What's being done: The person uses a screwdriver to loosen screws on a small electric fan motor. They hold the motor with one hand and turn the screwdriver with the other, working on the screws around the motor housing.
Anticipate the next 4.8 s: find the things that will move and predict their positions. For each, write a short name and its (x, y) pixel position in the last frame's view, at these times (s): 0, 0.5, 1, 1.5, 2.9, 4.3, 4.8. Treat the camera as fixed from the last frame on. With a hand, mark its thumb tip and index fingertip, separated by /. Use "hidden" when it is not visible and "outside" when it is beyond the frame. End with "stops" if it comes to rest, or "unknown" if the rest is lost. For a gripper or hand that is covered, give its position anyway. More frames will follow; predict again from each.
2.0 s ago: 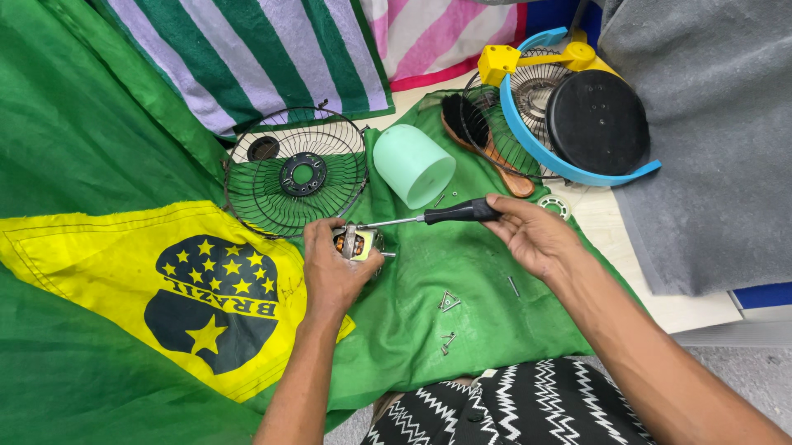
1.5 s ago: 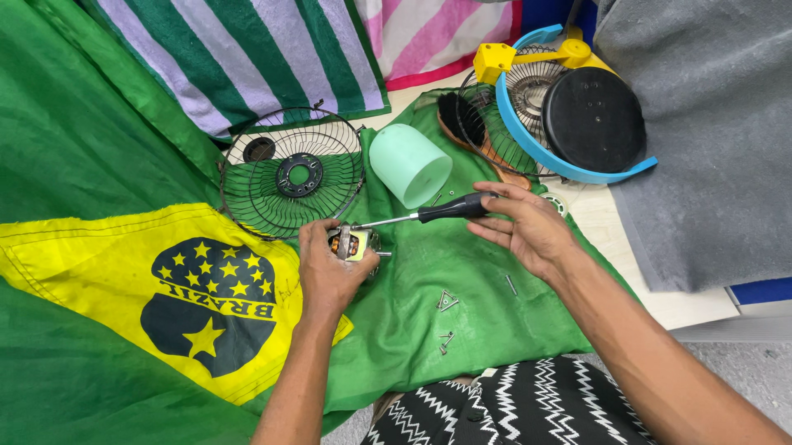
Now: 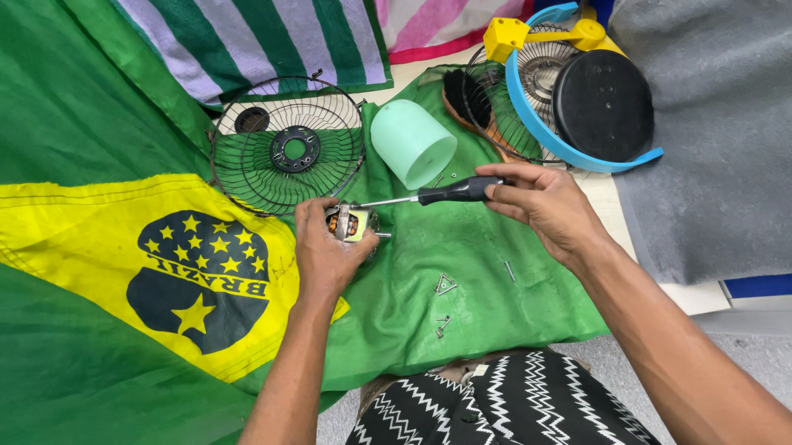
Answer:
small metal fan motor: (350, 225) (353, 221) (352, 217) (355, 206) (351, 222) stops
left hand: (369, 232)/(335, 203) (371, 228)/(337, 198) (371, 226)/(337, 194) (371, 218)/(342, 184) (368, 230)/(333, 197) stops
right hand: (491, 191)/(482, 171) (493, 166)/(487, 152) (496, 152)/(480, 146) (498, 164)/(490, 161) (473, 170)/(471, 183) (480, 188)/(490, 224) (502, 154)/(488, 188)

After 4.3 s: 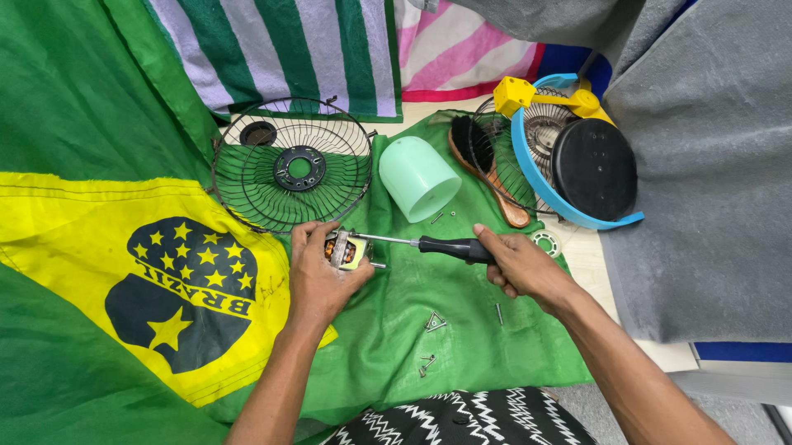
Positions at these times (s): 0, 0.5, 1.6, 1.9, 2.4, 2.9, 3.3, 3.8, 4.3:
right hand: (475, 232)/(480, 267) (500, 204)/(483, 233) (500, 216)/(473, 247) (483, 240)/(476, 223) (470, 265)/(463, 234) (468, 254)/(465, 229) (483, 224)/(466, 228) (478, 245)/(469, 252) (474, 251)/(476, 233)

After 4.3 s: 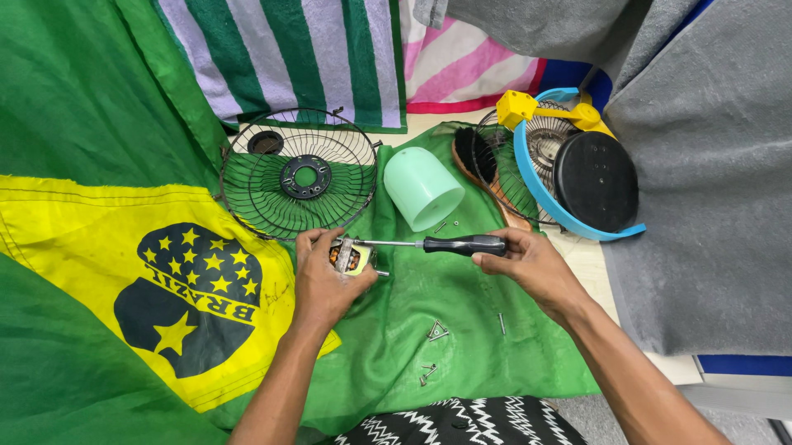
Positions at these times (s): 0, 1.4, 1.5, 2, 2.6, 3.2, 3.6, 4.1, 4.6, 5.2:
black-handled screwdriver: (433, 245) (432, 247) (432, 247) (432, 243) (432, 245) (436, 239) (456, 228) (450, 233) (458, 232) (476, 231)
left hand: (369, 269)/(339, 231) (367, 270)/(328, 224) (368, 268)/(328, 226) (368, 269)/(328, 230) (368, 271)/(333, 227) (368, 271)/(330, 222) (367, 270)/(333, 223) (372, 270)/(360, 235) (364, 241)/(370, 241) (382, 244)/(383, 241)
right hand: (476, 259)/(478, 242) (484, 246)/(475, 242) (483, 247)/(475, 242) (482, 254)/(486, 236) (481, 255)/(485, 238) (498, 230)/(486, 232) (518, 219)/(505, 224) (513, 223)/(500, 225) (520, 223)/(507, 225) (541, 227)/(529, 228)

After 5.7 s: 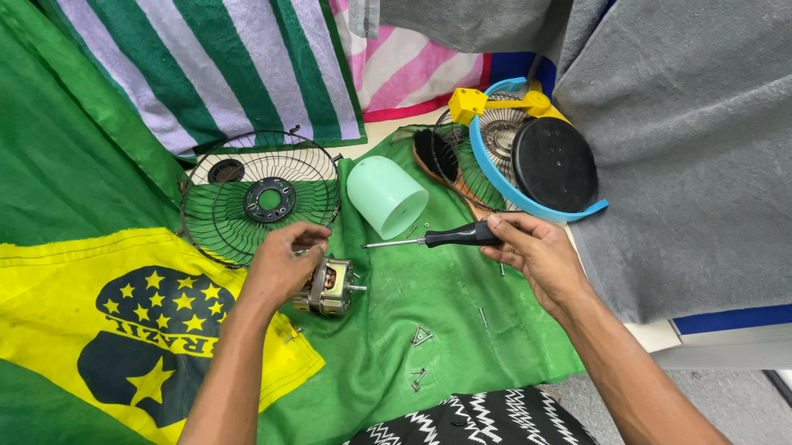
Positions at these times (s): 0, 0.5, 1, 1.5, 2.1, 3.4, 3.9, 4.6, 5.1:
black-handled screwdriver: (436, 239) (403, 254) (405, 257) (405, 254) (412, 254) (408, 253) (410, 258) (387, 267) (386, 262)
small metal fan motor: (325, 287) (326, 286) (317, 273) (322, 277) (331, 278) (326, 271) (327, 276) (307, 292) (310, 289)
left hand: (324, 248)/(327, 234) (343, 325)/(304, 253) (324, 297)/(300, 243) (327, 288)/(306, 250) (338, 282)/(321, 252) (330, 261)/(309, 246) (328, 270)/(303, 259) (305, 277)/(281, 274) (308, 271)/(285, 266)
right hand: (497, 221)/(484, 223) (463, 232)/(453, 236) (469, 233)/(456, 237) (467, 233)/(455, 235) (473, 235)/(461, 237) (462, 259)/(453, 244) (461, 261)/(452, 247) (443, 256)/(429, 268) (439, 255)/(433, 269)

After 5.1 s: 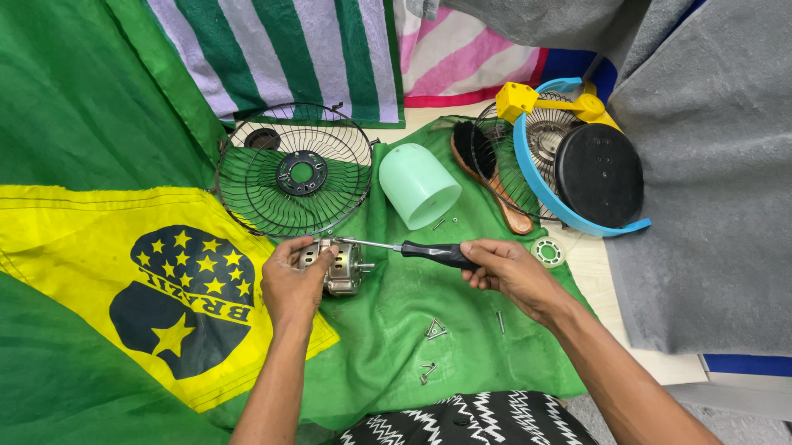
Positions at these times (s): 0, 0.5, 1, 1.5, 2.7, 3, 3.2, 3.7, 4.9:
right hand: (467, 249)/(458, 262) (461, 266)/(451, 253) (467, 243)/(459, 245) (468, 241)/(465, 262) (455, 245)/(455, 267) (456, 280)/(451, 251) (459, 251)/(458, 252) (468, 251)/(468, 229) (479, 232)/(463, 243)

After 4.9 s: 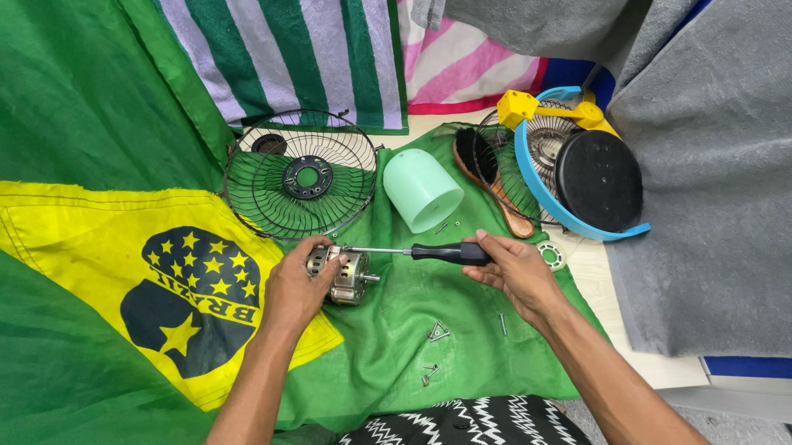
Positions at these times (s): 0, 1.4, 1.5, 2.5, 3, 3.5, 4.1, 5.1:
black-handled screwdriver: (421, 252) (431, 226) (429, 225) (434, 250) (426, 258) (428, 260) (426, 251) (424, 239)
right hand: (481, 235)/(465, 246) (459, 248)/(458, 229) (456, 240)/(458, 221) (469, 264)/(468, 249) (460, 275)/(461, 258) (459, 278)/(460, 262) (478, 220)/(457, 253) (476, 225)/(471, 229)

